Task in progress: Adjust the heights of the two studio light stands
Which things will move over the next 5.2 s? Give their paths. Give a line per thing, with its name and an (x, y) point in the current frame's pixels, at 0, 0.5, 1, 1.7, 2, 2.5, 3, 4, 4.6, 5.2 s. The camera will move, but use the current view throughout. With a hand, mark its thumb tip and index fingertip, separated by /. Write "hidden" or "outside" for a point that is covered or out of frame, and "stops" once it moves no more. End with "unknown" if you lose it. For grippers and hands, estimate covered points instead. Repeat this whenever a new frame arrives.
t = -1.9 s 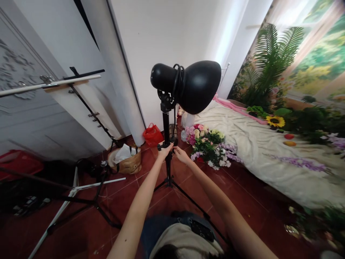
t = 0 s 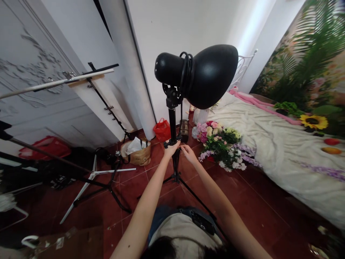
light stand with black dome lamp: (173, 128) (174, 127) (173, 128) (167, 148) (170, 157) (170, 157) (170, 157) hidden hidden hidden
left hand: (180, 141)/(178, 145) (180, 140)/(179, 145) (180, 141)/(179, 144) (177, 152)/(174, 149) (178, 193)/(178, 189) outside unknown
right hand: (182, 148)/(180, 148) (182, 150)/(180, 147) (182, 147)/(181, 149) (188, 175)/(187, 173) (208, 244)/(207, 241) outside unknown

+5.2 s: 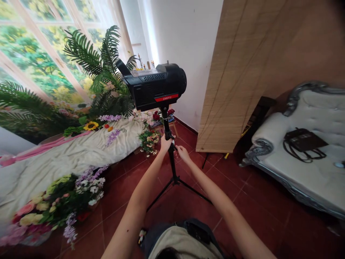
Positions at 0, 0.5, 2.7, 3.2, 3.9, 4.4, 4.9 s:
light stand with black ZHEYU strobe: (167, 129) (168, 131) (162, 105) (162, 104) (162, 105) (163, 106) (163, 108)
left hand: (174, 136)/(171, 137) (172, 141)/(171, 139) (170, 104)/(168, 112) (170, 103)/(167, 112) (172, 120)/(169, 126) unknown
right hand: (175, 146)/(176, 149) (175, 153)/(178, 147) (176, 146)/(177, 149) stops

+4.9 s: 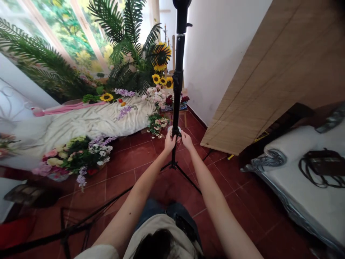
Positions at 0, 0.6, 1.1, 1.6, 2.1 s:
light stand with black ZHEYU strobe: (177, 90) (179, 86) (151, 167) (151, 167) hidden
left hand: (176, 136)/(175, 132) (119, 196)/(120, 196) outside outside outside
right hand: (182, 131)/(179, 136) (178, 141)/(174, 145) (95, 223)/(97, 227) outside outside

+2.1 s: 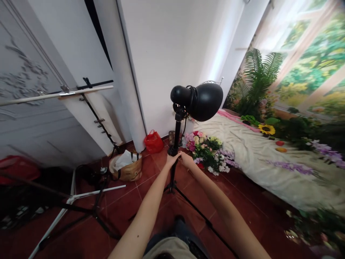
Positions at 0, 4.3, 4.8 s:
right hand: (180, 159)/(179, 153) (177, 157)/(179, 149) (173, 154)/(177, 150)

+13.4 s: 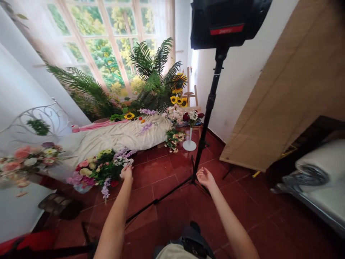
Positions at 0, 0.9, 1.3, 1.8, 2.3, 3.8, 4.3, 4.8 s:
right hand: (203, 168)/(203, 169) (208, 142)/(210, 144) (208, 143)/(210, 144) (208, 142)/(210, 142) (211, 142)/(210, 140) (210, 144)/(211, 142) (206, 122)/(211, 116) (204, 113)/(205, 115)

